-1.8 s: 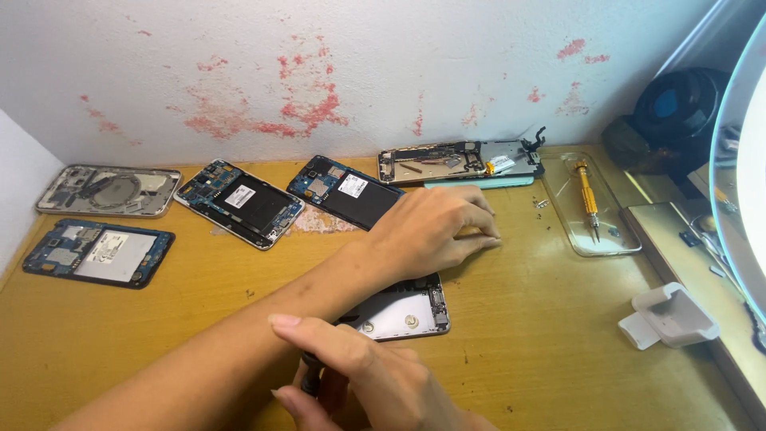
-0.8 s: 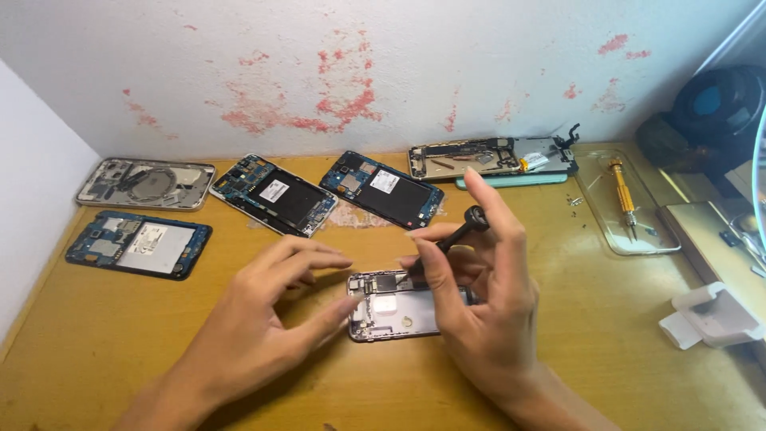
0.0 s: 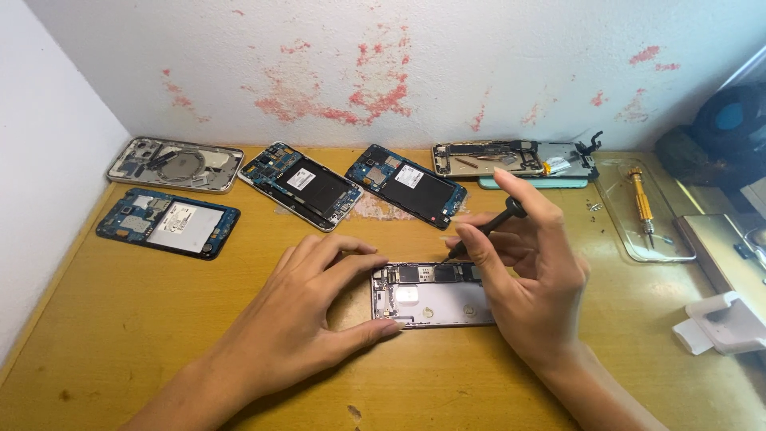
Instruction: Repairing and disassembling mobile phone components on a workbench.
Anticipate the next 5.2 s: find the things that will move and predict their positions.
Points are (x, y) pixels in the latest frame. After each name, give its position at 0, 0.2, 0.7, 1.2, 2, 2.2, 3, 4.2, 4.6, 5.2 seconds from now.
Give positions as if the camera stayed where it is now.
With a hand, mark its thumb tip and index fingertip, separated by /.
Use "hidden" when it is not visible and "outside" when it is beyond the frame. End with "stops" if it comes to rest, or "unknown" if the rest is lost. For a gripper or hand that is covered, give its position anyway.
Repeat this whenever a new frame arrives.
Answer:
black precision screwdriver: (482, 231) (478, 232) (459, 241) (453, 233) (461, 232) (460, 232) (463, 225) (493, 217) (444, 256) (453, 250)
left hand: (393, 331)/(378, 259) (392, 332)/(379, 262) (388, 331)/(378, 263) (388, 332)/(380, 262) (388, 331)/(380, 262) (389, 331)/(381, 262) (390, 331)/(381, 259) (384, 298)/(380, 278) (368, 289)/(372, 269) (391, 312)/(384, 303)
right hand: (470, 231)/(505, 173) (465, 235)/(497, 176) (465, 226)/(465, 175) (444, 224)/(452, 171) (465, 225)/(468, 165) (460, 223)/(466, 165) (440, 239)/(470, 160) (471, 222)/(512, 155) (429, 269)/(453, 212) (438, 258)/(464, 202)

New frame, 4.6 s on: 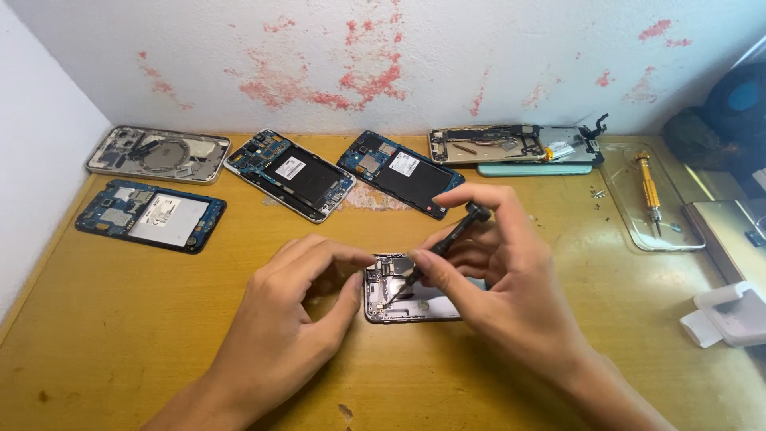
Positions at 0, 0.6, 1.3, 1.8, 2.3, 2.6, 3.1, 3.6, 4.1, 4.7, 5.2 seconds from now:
black precision screwdriver: (438, 249) (447, 243) (510, 206) (504, 207) (490, 217) (484, 220) (483, 219) (482, 218) (483, 214) (482, 218) (494, 208)
left hand: (358, 285)/(362, 264) (382, 310)/(375, 300) (375, 290)/(358, 290) (375, 296)/(366, 289) (376, 296)/(367, 285) (375, 296)/(366, 285) (378, 297)/(364, 292) (380, 301)/(364, 294) (377, 302)/(361, 295) (383, 301)/(362, 297) (384, 310)/(369, 295)
right hand: (422, 263)/(446, 203) (431, 252)/(458, 192) (479, 206)/(506, 144) (477, 210)/(504, 149) (481, 194)/(487, 150) (474, 204)/(473, 151) (486, 198)/(479, 146) (480, 201)/(480, 143) (488, 200)/(483, 141) (466, 212)/(472, 151) (467, 214)/(502, 137)

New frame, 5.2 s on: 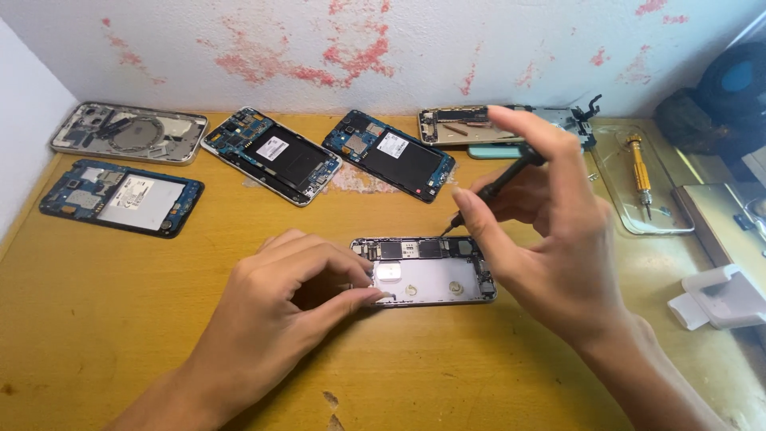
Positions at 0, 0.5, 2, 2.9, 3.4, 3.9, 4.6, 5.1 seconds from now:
black precision screwdriver: (491, 190) (439, 233) (492, 202) (493, 202) (484, 204) (482, 203) (471, 202) (474, 200)
opened phone with silver interior and black logic board: (423, 272) (414, 273) (421, 275) (424, 275) (424, 274) (422, 276) (429, 283) (432, 286)
left hand: (374, 298)/(359, 282) (380, 311)/(351, 300) (353, 279)/(359, 258) (353, 283)/(361, 264) (353, 283)/(354, 266) (353, 278)/(359, 257) (349, 269)/(358, 245) (353, 296)/(375, 267)
right hand: (463, 198)/(501, 114) (416, 244)/(453, 160) (467, 196)/(496, 134) (461, 201)/(493, 137) (483, 177)/(477, 130) (476, 177)/(476, 124) (472, 184)/(451, 121) (463, 178)/(455, 121)

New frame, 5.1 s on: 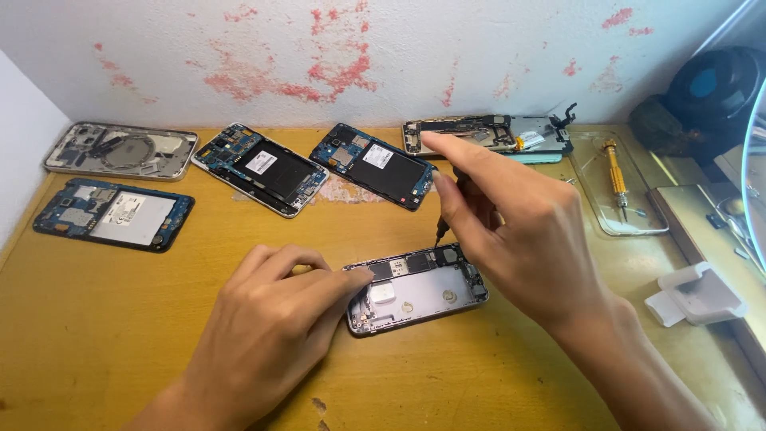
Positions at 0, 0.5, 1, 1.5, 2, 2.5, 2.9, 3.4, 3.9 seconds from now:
opened phone with silver interior and black logic board: (416, 290) (409, 283) stops
left hand: (341, 302)/(361, 274) (337, 291)/(355, 264) (336, 288)/(352, 259) (339, 289)/(354, 261) (340, 289)/(353, 264) (342, 289)/(353, 262) (352, 296)/(350, 276) (359, 302)/(342, 285) (368, 317)/(335, 304)
right hand: (442, 185)/(431, 132) (464, 185)/(448, 128) (457, 183)/(452, 125) (439, 189)/(441, 124) (443, 193)/(432, 129) (446, 196)/(428, 127) (438, 193)/(442, 127) (454, 193)/(439, 129) (456, 195)/(440, 133)

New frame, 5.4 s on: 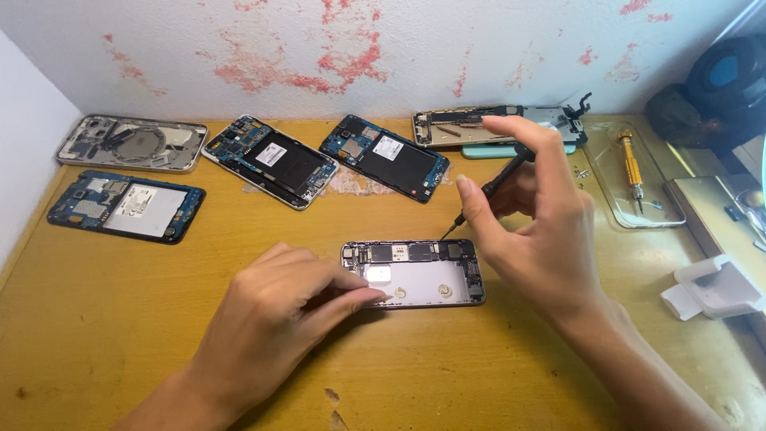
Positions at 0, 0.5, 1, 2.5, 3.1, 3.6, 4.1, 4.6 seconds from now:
black precision screwdriver: (488, 192) (496, 188) (486, 197) (426, 243) (494, 196) (487, 205) (463, 227) (473, 215)
left hand: (372, 303)/(354, 291) (369, 298)/(354, 287) (368, 298)/(353, 288) (380, 321)/(348, 305) (350, 276)/(348, 263) (354, 288)/(352, 271) (355, 288)/(351, 279) (360, 289)/(358, 280)
right hand: (464, 183)/(493, 118) (475, 179)/(504, 125) (462, 188)/(492, 131) (406, 237)/(439, 180) (464, 185)/(502, 130) (454, 198)/(488, 141) (476, 215)/(448, 167) (484, 197)/(467, 145)

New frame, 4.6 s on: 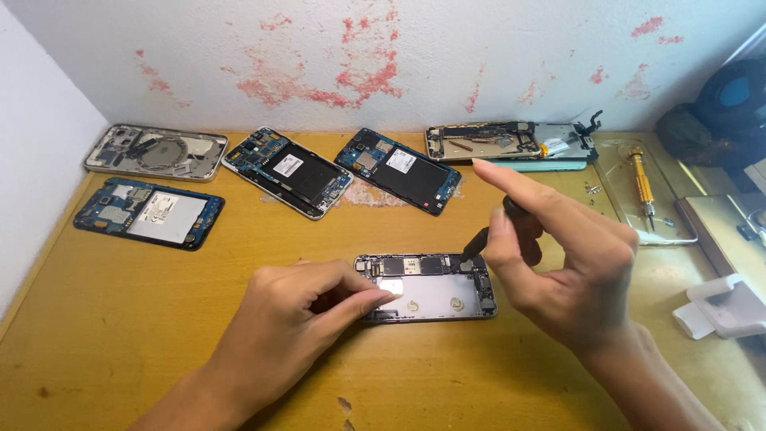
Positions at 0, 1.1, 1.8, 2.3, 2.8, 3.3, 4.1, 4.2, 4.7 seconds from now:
black precision screwdriver: (490, 231) (493, 234) (495, 229) (507, 224) (500, 225) (501, 225) (497, 228) stops
right hand: (501, 213)/(486, 163) (467, 231)/(497, 173) (473, 224)/(499, 171) (484, 215)/(516, 163) (476, 220)/(503, 167) (478, 219)/(506, 168) (473, 223)/(500, 170) (476, 223)/(499, 172) (473, 221)/(513, 169)

